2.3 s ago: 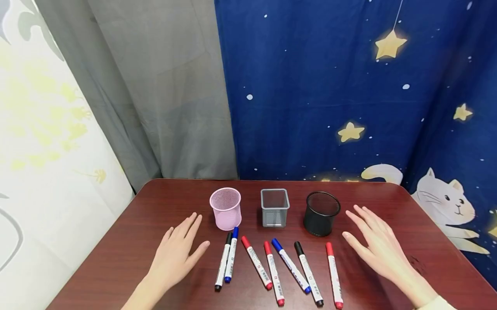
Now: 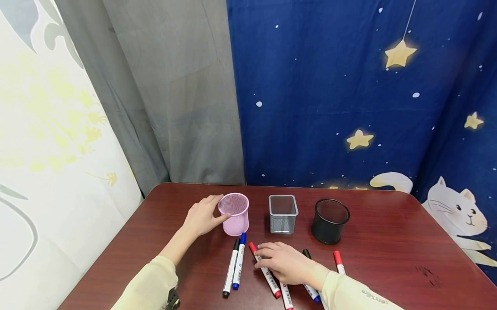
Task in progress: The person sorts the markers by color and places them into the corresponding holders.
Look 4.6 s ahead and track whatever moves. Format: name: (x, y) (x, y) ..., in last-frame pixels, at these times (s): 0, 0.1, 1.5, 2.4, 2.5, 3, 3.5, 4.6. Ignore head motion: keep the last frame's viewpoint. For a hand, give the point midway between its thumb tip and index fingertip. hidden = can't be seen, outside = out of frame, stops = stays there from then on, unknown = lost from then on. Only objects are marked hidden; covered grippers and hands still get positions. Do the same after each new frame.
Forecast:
white marker with red cap: (266, 270) (266, 270) (261, 276) (259, 274) (259, 274) (258, 273) (257, 262) (253, 247)
right hand: (258, 269) (258, 270) (254, 280) (253, 277) (252, 277) (250, 275) (251, 266) (245, 249)

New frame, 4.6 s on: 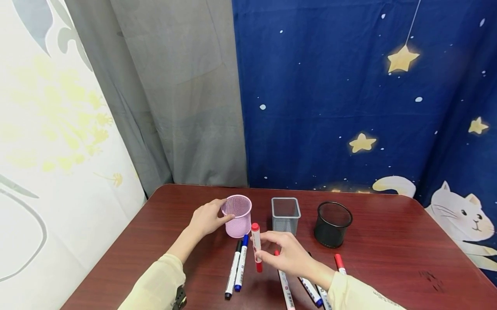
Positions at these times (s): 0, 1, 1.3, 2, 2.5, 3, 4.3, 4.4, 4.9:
white marker with red cap: (257, 248) (254, 238) (254, 235) (253, 225) (252, 220) (251, 216) (249, 205) (248, 204) (247, 199)
right hand: (249, 250) (247, 239) (247, 236) (245, 225) (244, 220) (243, 216) (241, 204) (241, 203) (240, 199)

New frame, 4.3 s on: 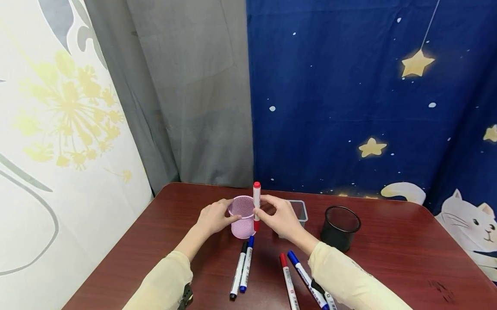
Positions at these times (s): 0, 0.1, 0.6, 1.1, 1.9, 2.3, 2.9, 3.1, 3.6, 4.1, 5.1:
white marker with red cap: (257, 207) (257, 206) (255, 200) (255, 196) (251, 191) (249, 190) (249, 187) (249, 187) (248, 191) (251, 207) (241, 210)
right hand: (249, 205) (249, 204) (248, 200) (248, 196) (244, 190) (242, 190) (242, 187) (242, 187) (241, 190) (249, 190) (269, 229)

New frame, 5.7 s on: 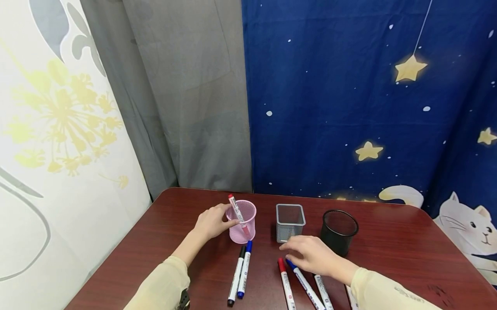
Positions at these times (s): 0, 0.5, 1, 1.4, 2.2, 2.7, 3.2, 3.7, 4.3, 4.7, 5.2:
white marker with red cap: (287, 288) (287, 288) (287, 288) (287, 288) (287, 288) (287, 288) (285, 288) (284, 287) (280, 287) (279, 282) (278, 274)
right hand: (279, 255) (285, 270) (285, 284) (282, 293) (279, 295) (279, 294) (277, 293) (276, 290) (274, 285) (273, 281) (273, 275)

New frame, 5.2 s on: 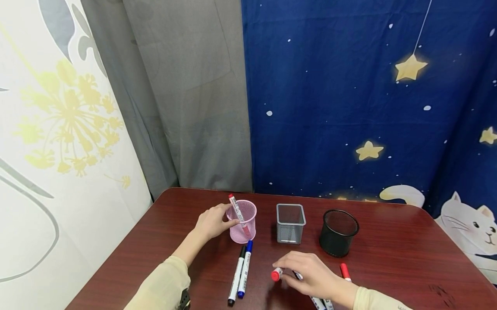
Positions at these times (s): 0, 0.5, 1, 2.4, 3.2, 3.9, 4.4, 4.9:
white marker with red cap: (277, 274) (278, 264) (278, 258) (275, 245) (271, 234) (267, 229) (263, 225) (261, 222)
right hand: (272, 274) (273, 267) (272, 263) (269, 249) (264, 238) (260, 232) (257, 228) (254, 224)

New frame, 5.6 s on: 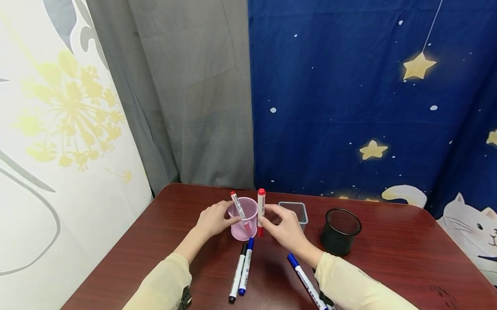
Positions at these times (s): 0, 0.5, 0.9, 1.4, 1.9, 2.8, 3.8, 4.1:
white marker with red cap: (261, 213) (260, 207) (259, 203) (257, 198) (255, 193) (252, 190) (249, 212) (245, 222)
right hand: (255, 214) (254, 209) (253, 205) (251, 200) (248, 195) (246, 191) (247, 195) (250, 196)

